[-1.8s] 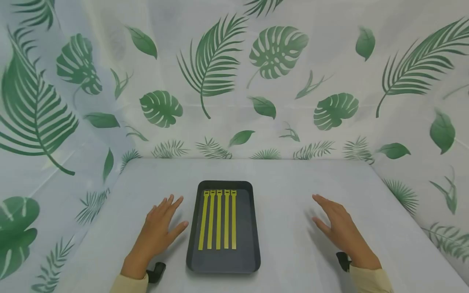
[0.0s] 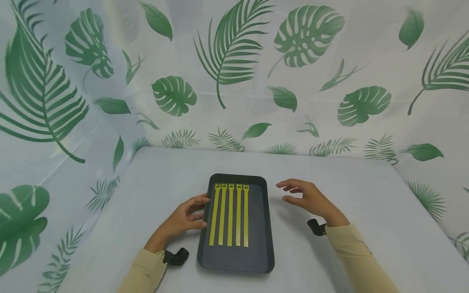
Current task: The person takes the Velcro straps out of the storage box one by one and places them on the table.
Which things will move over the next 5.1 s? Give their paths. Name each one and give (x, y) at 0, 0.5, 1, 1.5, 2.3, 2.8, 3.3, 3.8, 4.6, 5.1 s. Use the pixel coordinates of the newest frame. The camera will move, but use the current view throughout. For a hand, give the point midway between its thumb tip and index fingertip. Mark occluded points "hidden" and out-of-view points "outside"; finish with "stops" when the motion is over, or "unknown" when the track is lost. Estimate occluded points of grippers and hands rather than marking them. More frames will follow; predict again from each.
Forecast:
yellow Velcro strap: (215, 214) (215, 214) (215, 214) (215, 214) (215, 214) (215, 214) (214, 214) (213, 209) (216, 195) (221, 190)
right hand: (288, 193) (271, 191) (257, 190) (244, 188) (227, 194) (223, 200) (222, 202) (223, 202) (223, 194) (229, 190)

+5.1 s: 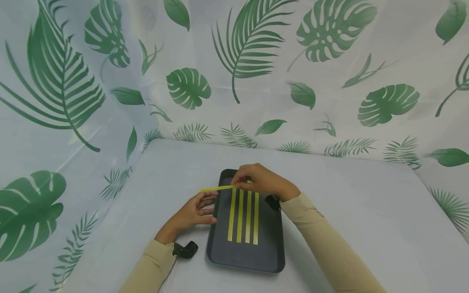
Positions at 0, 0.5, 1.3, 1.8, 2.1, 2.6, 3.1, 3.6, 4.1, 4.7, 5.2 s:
yellow Velcro strap: (233, 186) (248, 184) (281, 187) (298, 195) (303, 203) (303, 219) (303, 222) (297, 221) stops
right hand: (242, 187) (255, 186) (283, 189) (300, 195) (303, 203) (303, 216) (303, 218) (306, 216) (305, 204) (294, 196) (284, 189)

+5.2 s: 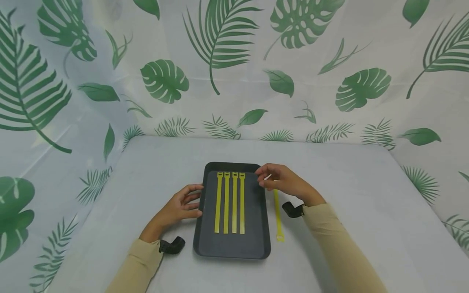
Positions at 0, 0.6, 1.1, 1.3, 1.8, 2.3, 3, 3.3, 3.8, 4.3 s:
yellow Velcro strap: (218, 202) (218, 202) (218, 202) (218, 202) (218, 202) (218, 202) (218, 202) (216, 201) (218, 200) (219, 183)
right hand: (267, 179) (253, 179) (243, 183) (238, 183) (230, 186) (226, 189) (225, 190) (226, 191) (226, 190) (224, 183)

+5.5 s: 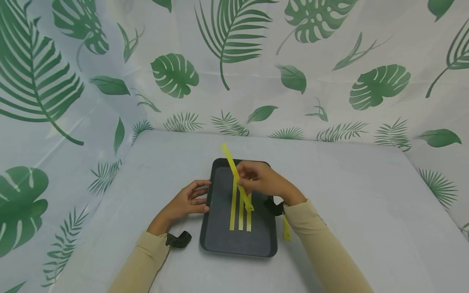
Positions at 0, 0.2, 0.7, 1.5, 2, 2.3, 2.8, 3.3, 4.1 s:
yellow Velcro strap: (237, 177) (242, 178) (257, 179) (278, 187) (286, 193) (292, 196) (297, 202) (298, 208) (300, 210)
right hand: (245, 181) (248, 178) (263, 172) (284, 181) (294, 187) (298, 191) (303, 197) (304, 202) (309, 200)

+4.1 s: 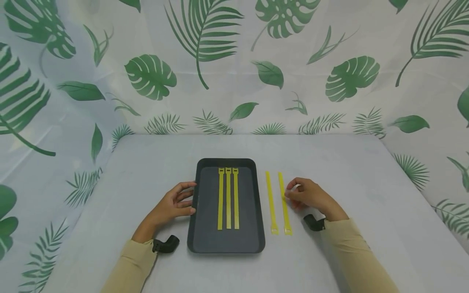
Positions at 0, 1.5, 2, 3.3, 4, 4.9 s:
right hand: (293, 193) (267, 178) (258, 175) (235, 181) (227, 185) (227, 186)

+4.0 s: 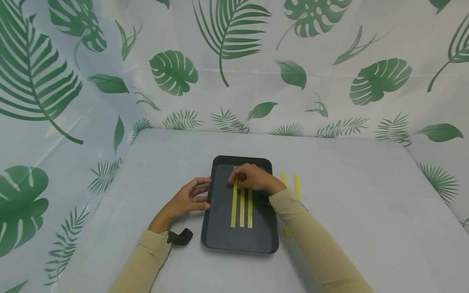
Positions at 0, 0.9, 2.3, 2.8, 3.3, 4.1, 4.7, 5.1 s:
yellow Velcro strap: (234, 196) (235, 196) (233, 174) (243, 175) (254, 177) (270, 181) (284, 185) (292, 190)
right hand: (242, 184) (242, 185) (243, 176) (250, 175) (261, 176) (277, 178) (291, 182) (298, 186)

